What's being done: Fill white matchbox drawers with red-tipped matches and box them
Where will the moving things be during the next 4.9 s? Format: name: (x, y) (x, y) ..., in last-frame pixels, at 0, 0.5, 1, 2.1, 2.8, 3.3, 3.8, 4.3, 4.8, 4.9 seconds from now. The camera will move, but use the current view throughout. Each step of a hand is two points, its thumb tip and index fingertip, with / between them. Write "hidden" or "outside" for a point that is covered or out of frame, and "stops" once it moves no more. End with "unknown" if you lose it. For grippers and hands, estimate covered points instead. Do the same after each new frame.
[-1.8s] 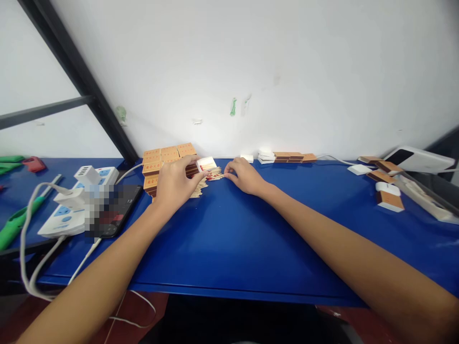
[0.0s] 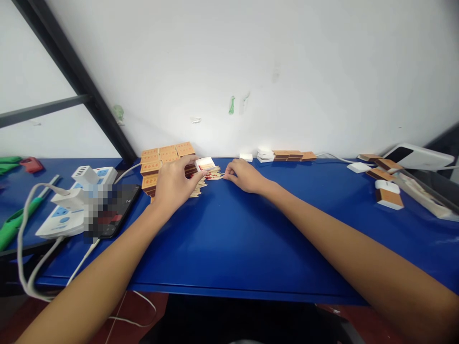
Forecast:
red-tipped match: (219, 177) (218, 176) (219, 166) hidden hidden hidden hidden hidden hidden hidden
red-tipped match: hidden hidden hidden hidden hidden hidden hidden (214, 180) (221, 172) (220, 167)
left hand: (205, 172)/(200, 161) (205, 172)/(201, 161) (205, 175)/(200, 164) (205, 174)/(200, 162) (209, 178)/(206, 168) (212, 178)/(208, 168) (209, 171)/(202, 163) (207, 172)/(201, 162) (205, 176)/(201, 166) (205, 178)/(201, 167)
right hand: (224, 176)/(227, 178) (223, 177)/(223, 177) (225, 165)/(225, 167) (219, 178)/(220, 181) (215, 169)/(215, 174) (216, 168)/(216, 172) (222, 172)/(220, 171) (217, 179)/(218, 180) (225, 169)/(228, 175) (225, 165)/(228, 172)

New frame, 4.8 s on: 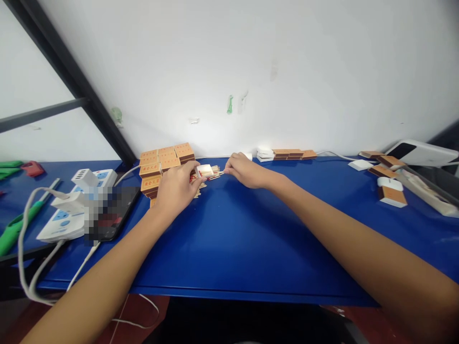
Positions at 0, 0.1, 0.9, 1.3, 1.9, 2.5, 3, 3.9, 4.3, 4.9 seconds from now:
white matchbox drawer: (204, 171) (205, 173) (205, 166) (206, 167) (206, 172) (193, 167) (192, 163) (209, 169) stops
red-tipped match: hidden hidden (217, 178) (215, 179) (218, 164) hidden hidden hidden hidden hidden
left hand: (204, 177)/(200, 166) (204, 179)/(200, 167) (206, 174)/(200, 163) (206, 174)/(200, 163) (205, 178)/(201, 168) (198, 169)/(194, 161) (201, 168)/(196, 154) (208, 175)/(209, 164) (210, 177)/(211, 165) (212, 178)/(210, 165)
right hand: (224, 169)/(227, 175) (224, 166)/(227, 172) (223, 175)/(224, 176) (219, 178)/(219, 179) (224, 164)/(224, 167) (203, 184)/(201, 178) (219, 169)/(217, 171) (216, 159)/(218, 162) (215, 173)/(216, 175) (213, 173)/(216, 174)

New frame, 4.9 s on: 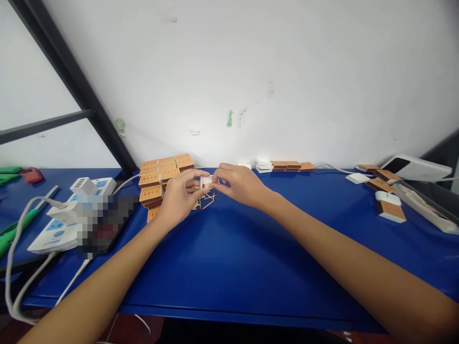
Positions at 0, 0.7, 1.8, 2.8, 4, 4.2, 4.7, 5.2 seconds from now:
red-tipped match: hidden hidden (205, 203) (205, 208) (212, 186) (212, 188) hidden hidden
left hand: (212, 189)/(211, 176) (214, 190)/(212, 178) (204, 182)/(202, 169) (203, 186)/(206, 172) (213, 195)/(212, 181) (215, 196)/(213, 181) (212, 189)/(207, 176) (210, 185)/(203, 173)
right hand: (213, 184)/(217, 184) (214, 185)/(217, 185) (209, 201)/(211, 202) (211, 205)/(210, 206) (219, 183)/(220, 183) (218, 186)/(218, 186) (218, 178)/(221, 181) (217, 195)/(223, 200)

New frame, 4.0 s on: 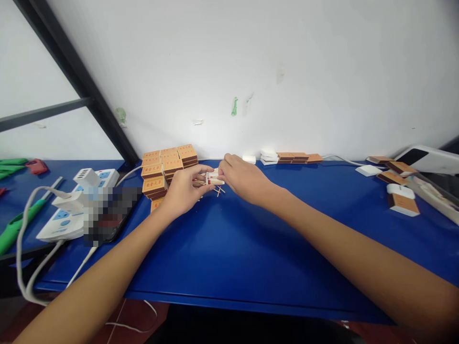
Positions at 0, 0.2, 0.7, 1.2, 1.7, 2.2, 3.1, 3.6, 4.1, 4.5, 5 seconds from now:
white matchbox drawer: (215, 177) (215, 178) (211, 173) (208, 170) (208, 172) (210, 172) (215, 179) (206, 165) stops
red-tipped match: (219, 191) (219, 191) (219, 191) (220, 191) (230, 192) (231, 191) (216, 178) hidden hidden hidden hidden
left hand: (216, 187)/(215, 172) (218, 188)/(215, 173) (215, 181)/(209, 167) (212, 176)/(206, 164) (213, 178)/(208, 165) (213, 180)/(209, 167) (219, 187)/(218, 173) (209, 173)/(205, 160) stops
right hand: (222, 175)/(223, 175) (221, 178)/(221, 178) (221, 169)/(224, 173) (220, 187)/(226, 192) (226, 189)/(233, 193) (230, 190)/(237, 195) (216, 176)/(220, 176) (222, 186)/(216, 187) (220, 179)/(209, 178) (224, 181)/(211, 182) (233, 176)/(222, 182)

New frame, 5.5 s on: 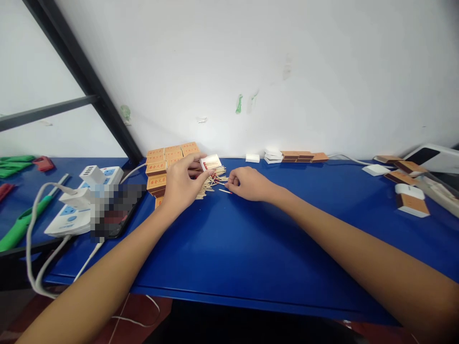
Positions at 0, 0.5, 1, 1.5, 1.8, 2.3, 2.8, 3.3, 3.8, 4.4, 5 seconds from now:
white matchbox drawer: (211, 162) (211, 163) (211, 165) (219, 173) (218, 172) (212, 165) (212, 166) (213, 167) (221, 174) (211, 164) (212, 166)
red-tipped match: (225, 191) (225, 191) (225, 185) (221, 171) (218, 171) hidden hidden hidden hidden hidden hidden
red-tipped match: hidden hidden hidden hidden hidden (222, 183) (245, 181) (247, 185) (222, 172) hidden hidden
left hand: (213, 171)/(208, 157) (214, 171)/(209, 158) (214, 173)/(211, 160) (221, 181)/(219, 167) (220, 179)/(217, 165) (215, 173)/(210, 159) (216, 174)/(211, 160) (216, 174)/(211, 161) (222, 182)/(220, 167) (215, 172)/(209, 159) (216, 173)/(210, 161)
right hand: (226, 186)/(232, 189) (231, 188)/(222, 194) (230, 181)/(229, 185) (227, 169)/(225, 171) (227, 166)/(226, 168) (225, 183)/(228, 185) (247, 181)/(251, 183) (249, 187)/(255, 186) (227, 169)/(229, 174) (228, 170)/(228, 171) (232, 180)/(233, 183)

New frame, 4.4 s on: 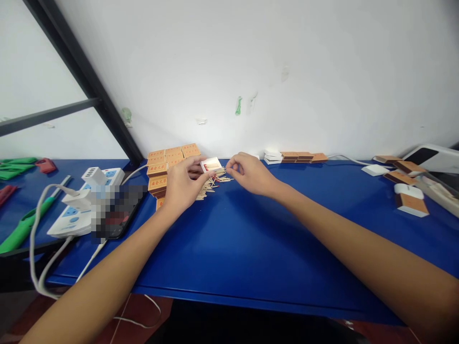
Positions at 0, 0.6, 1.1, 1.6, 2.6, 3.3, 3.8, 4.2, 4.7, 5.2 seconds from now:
white matchbox drawer: (211, 165) (212, 167) (212, 168) (212, 168) (220, 175) (213, 172) (217, 173) (212, 167) (212, 170) (218, 175)
red-tipped match: hidden (226, 183) (228, 183) (226, 181) (220, 174) hidden hidden hidden hidden hidden
red-tipped match: hidden (225, 185) (227, 186) (227, 186) (227, 186) (226, 176) (218, 173) hidden hidden hidden
red-tipped match: hidden hidden hidden hidden hidden hidden hidden (222, 178) (229, 167) (220, 173)
left hand: (215, 173)/(209, 160) (216, 174)/(210, 162) (217, 175)/(211, 162) (216, 175)/(211, 162) (221, 184)/(220, 170) (215, 179)/(212, 167) (220, 180)/(216, 168) (218, 174)/(209, 162) (216, 177)/(210, 166) (221, 182)/(217, 169)
right hand: (228, 171)/(228, 172) (232, 181)/(233, 184) (236, 186)/(236, 183) unknown

